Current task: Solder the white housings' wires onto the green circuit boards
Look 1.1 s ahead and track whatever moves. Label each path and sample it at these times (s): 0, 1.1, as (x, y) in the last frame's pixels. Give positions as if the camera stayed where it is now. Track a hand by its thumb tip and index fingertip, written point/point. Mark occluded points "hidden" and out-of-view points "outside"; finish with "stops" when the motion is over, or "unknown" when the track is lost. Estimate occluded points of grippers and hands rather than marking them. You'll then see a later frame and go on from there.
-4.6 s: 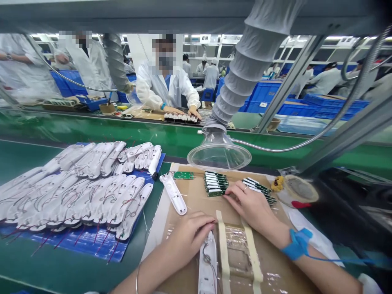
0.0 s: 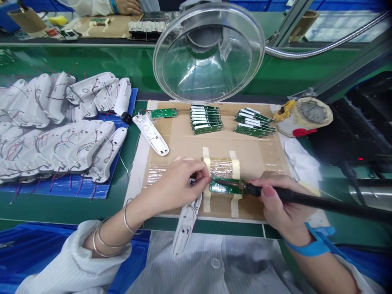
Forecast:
black soldering iron: (279, 194) (292, 188)
right hand: (258, 186)/(252, 184) (288, 177)/(274, 179)

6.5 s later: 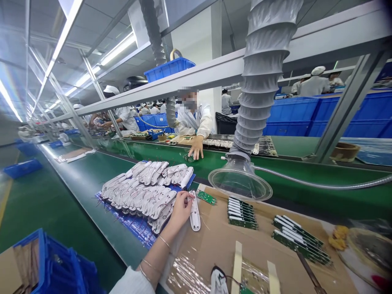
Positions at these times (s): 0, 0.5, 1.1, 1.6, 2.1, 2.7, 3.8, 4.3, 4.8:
white plastic housing with wires: (219, 283) (219, 283) (219, 283) outside (190, 291) (204, 248) stops
green circuit board: (246, 290) (246, 290) (246, 290) outside outside outside stops
left hand: (192, 200)/(193, 198) (194, 198)/(192, 196) (193, 241)/(201, 235) outside outside (226, 287)/(231, 286) (230, 282)/(232, 284) stops

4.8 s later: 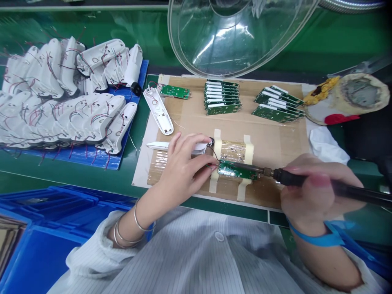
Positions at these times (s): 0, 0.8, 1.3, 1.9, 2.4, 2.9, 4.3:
white plastic housing with wires: (179, 146) (179, 147) (178, 148) (179, 149) (177, 148) (175, 148) (232, 205)
black soldering iron: (303, 180) (291, 183) (308, 184) (386, 155) (314, 186) (289, 178) (263, 197)
left hand: (212, 164)/(215, 165) (213, 166)/(214, 168) (213, 167)/(212, 169) (202, 169)/(213, 168) (215, 162)/(215, 162) (215, 162)/(214, 163) (229, 193)/(222, 196)
right hand: (311, 170)/(292, 172) (282, 172)/(271, 175) (311, 172)/(290, 173) (374, 142)/outside (307, 173)/(288, 172) (269, 170)/(262, 167) (232, 215)/(249, 172)

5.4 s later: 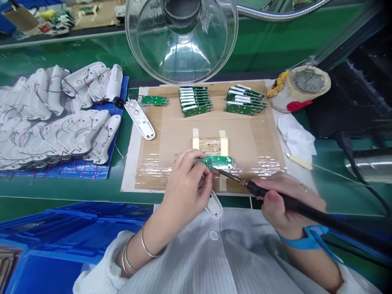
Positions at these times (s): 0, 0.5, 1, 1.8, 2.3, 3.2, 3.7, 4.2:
white plastic housing with wires: (208, 198) (209, 201) (208, 200) (208, 202) (208, 201) (199, 193) stops
black soldering iron: (277, 198) (278, 198) (354, 118) (279, 191) (277, 192) (261, 173) (265, 167) (262, 169)
left hand: (208, 173)/(210, 176) (207, 174)/(210, 177) (207, 185)/(213, 182) (209, 172)/(209, 175) (208, 173)/(210, 176) (193, 175)/(198, 163) (187, 182)/(191, 177) (188, 178)/(189, 179)
right hand: (259, 190)/(256, 182) (259, 189)/(256, 183) (321, 119)/(342, 90) (262, 183)/(259, 177) (257, 184)/(255, 179) (234, 172)/(240, 149) (233, 174)/(249, 147) (230, 174)/(247, 148)

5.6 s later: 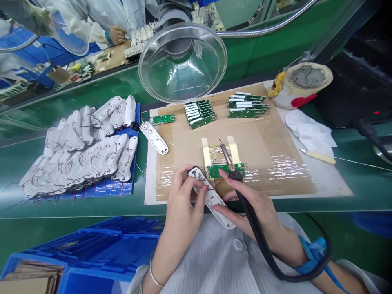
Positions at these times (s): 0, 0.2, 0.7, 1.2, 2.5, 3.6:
white plastic housing with wires: (211, 198) (211, 199) (211, 199) (132, 170) (110, 82) (110, 82)
green circuit board: (225, 171) (225, 171) (225, 171) (160, 149) hidden hidden
black soldering iron: (242, 194) (242, 197) (242, 199) hidden (205, 148) (240, 166)
white plastic housing with wires: (154, 137) (154, 137) (154, 137) (154, 137) (202, 183) (205, 204)
green circuit board: (164, 119) (164, 119) (164, 119) (164, 119) (186, 136) (228, 165)
left hand: (202, 187)/(205, 190) (202, 186)/(197, 179) (200, 188)/(190, 163) (126, 145)/(130, 125) (193, 182)/(192, 169) (211, 193)/(216, 193)

